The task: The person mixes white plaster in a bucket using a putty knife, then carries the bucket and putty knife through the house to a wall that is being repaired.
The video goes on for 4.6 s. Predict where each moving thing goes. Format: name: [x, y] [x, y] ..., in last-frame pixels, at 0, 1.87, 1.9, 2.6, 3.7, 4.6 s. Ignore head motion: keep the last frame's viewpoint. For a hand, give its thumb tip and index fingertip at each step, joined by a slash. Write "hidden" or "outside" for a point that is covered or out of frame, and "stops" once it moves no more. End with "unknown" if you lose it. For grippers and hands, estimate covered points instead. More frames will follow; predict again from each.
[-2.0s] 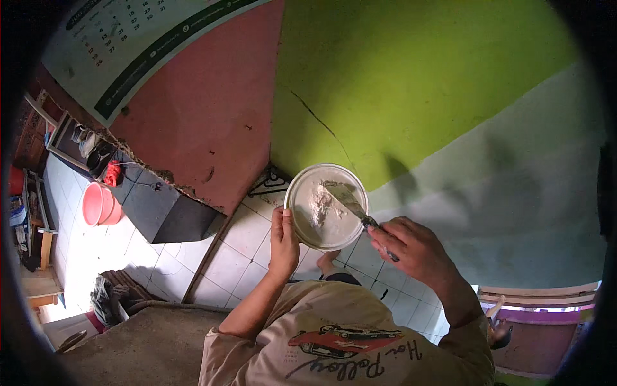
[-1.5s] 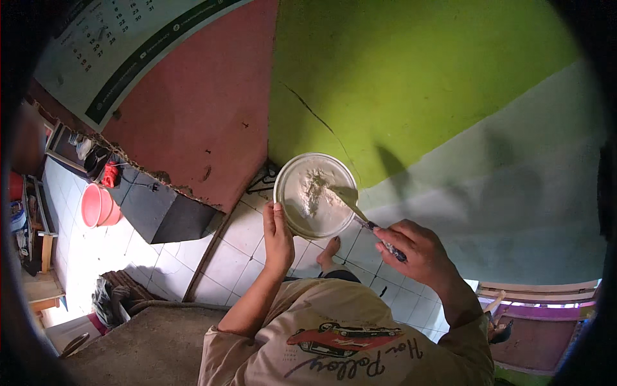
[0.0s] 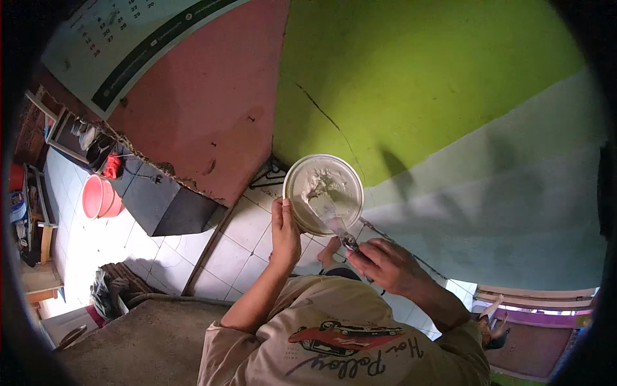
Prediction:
round white lid with plaster: [323, 195] [327, 194] [328, 195] [329, 199] [332, 203] [338, 202]
putty knife with dark handle: [339, 230] [369, 213] [369, 213] [366, 222] [365, 225] [361, 213]
left hand: [283, 201]/[294, 202] [291, 206]/[297, 203] [291, 206]/[299, 203] [292, 207]/[301, 206] [293, 207]/[301, 205] [302, 205]/[309, 205]
right hand: [362, 264]/[353, 251] [385, 233]/[388, 219] [382, 235]/[386, 219] [379, 250]/[376, 230] [387, 249]/[378, 233] [382, 240]/[375, 227]

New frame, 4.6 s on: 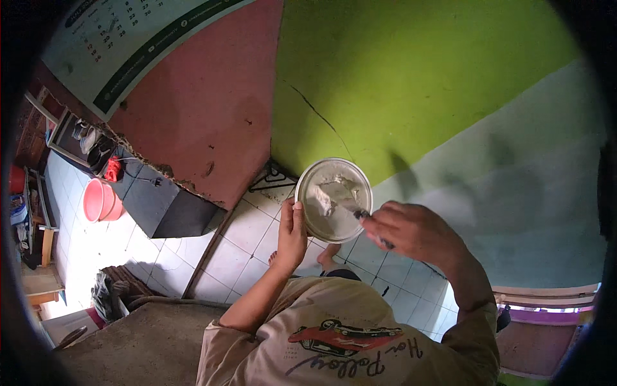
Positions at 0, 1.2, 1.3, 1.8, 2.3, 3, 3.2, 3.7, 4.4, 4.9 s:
putty knife with dark handle: [356, 210] [374, 216] [381, 207] [376, 212] [372, 211] [356, 223] [366, 222] [369, 217] [366, 212] [343, 209]
right hand: [377, 237]/[370, 223] [395, 233]/[391, 220] [404, 224]/[401, 212] [407, 214]/[395, 213] [393, 227]/[393, 212] [382, 251]/[371, 240] [393, 250]/[381, 238] [393, 239]/[383, 226] [391, 232]/[383, 221] [367, 229]/[357, 219]

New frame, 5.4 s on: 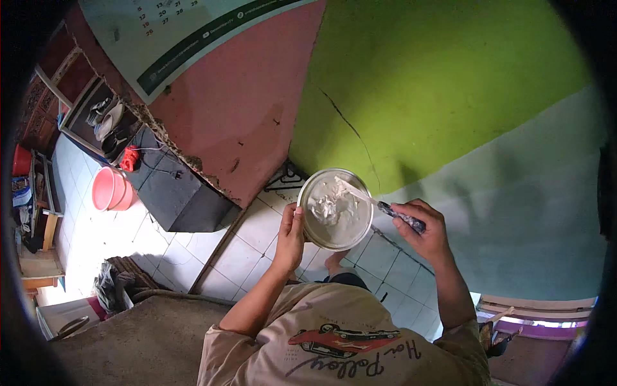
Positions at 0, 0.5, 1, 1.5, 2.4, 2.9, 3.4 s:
round white lid with plaster: [335, 209] [330, 206] [330, 208] [325, 206] [319, 199] stops
putty knife with dark handle: [379, 205] [363, 215] [358, 217] [355, 216] [342, 213] [354, 209] [367, 201]
left hand: [298, 207]/[308, 208] [296, 208]/[303, 207] [298, 208]/[304, 209] [296, 207]/[302, 204] [293, 197]/[298, 196] stops
right hand: [395, 223]/[395, 206] [379, 238]/[376, 217] [373, 242]/[368, 222] [365, 235]/[364, 220] [350, 230]/[349, 220] [364, 226]/[363, 217] [375, 220]/[368, 212]

